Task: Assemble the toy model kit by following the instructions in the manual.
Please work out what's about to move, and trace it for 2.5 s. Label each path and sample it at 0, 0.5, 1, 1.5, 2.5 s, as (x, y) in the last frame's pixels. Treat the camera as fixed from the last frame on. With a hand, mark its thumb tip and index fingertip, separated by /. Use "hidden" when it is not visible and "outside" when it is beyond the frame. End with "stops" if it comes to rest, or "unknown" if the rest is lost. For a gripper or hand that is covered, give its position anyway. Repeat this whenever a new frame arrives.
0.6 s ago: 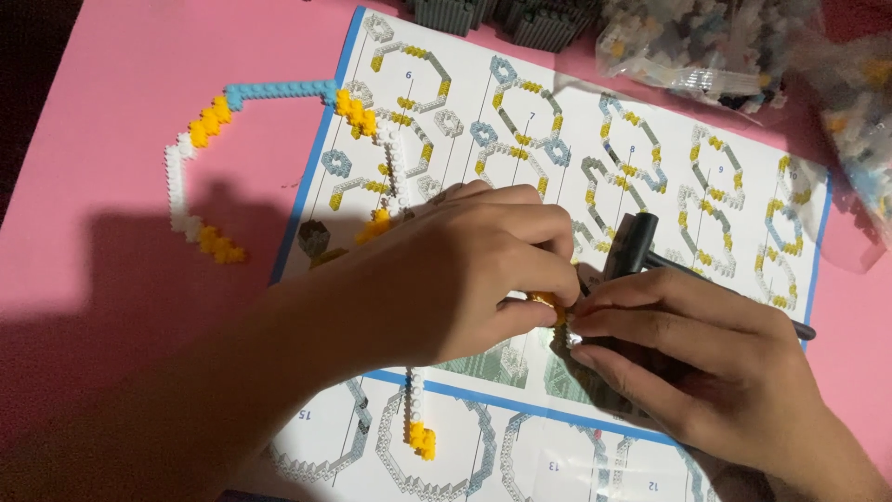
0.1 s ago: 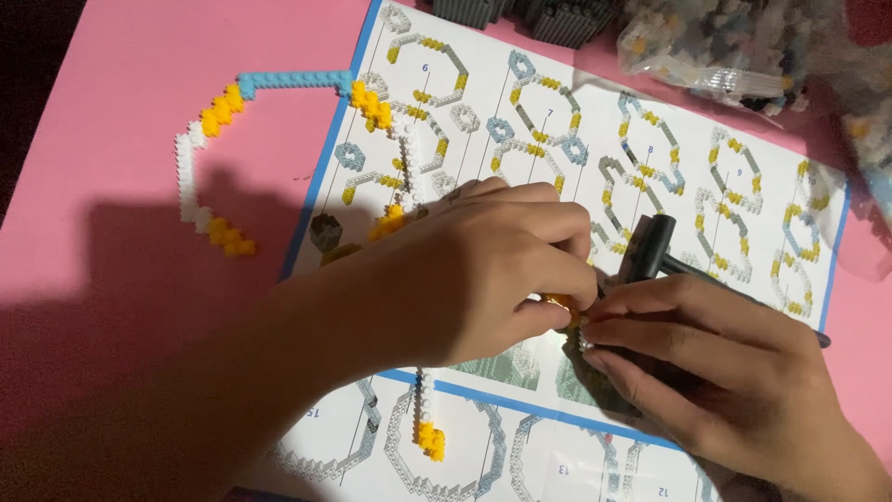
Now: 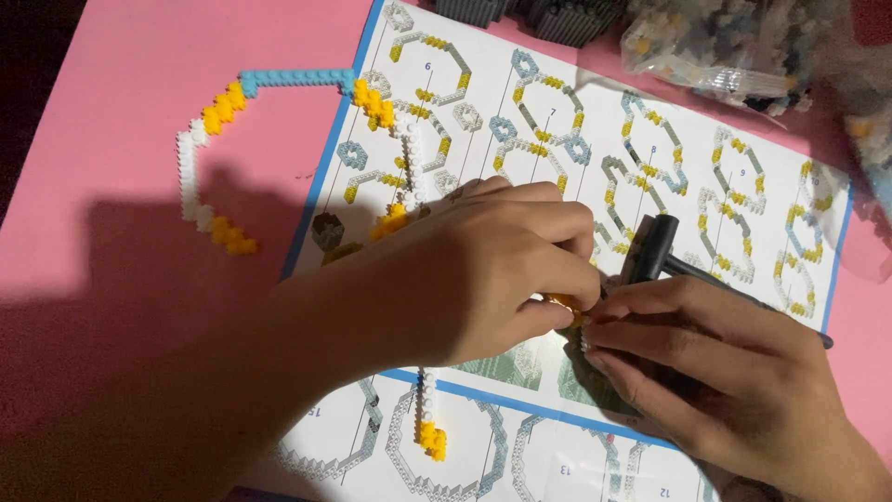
left hand: (577, 313)/(556, 319) (577, 319)/(565, 319) (568, 317)/(564, 323) (559, 321)/(546, 322) (563, 328)/(550, 331)
right hand: (610, 365)/(586, 339) (601, 372)/(585, 343) (595, 376)/(579, 345) (592, 368)/(589, 339) (595, 368)/(583, 341)

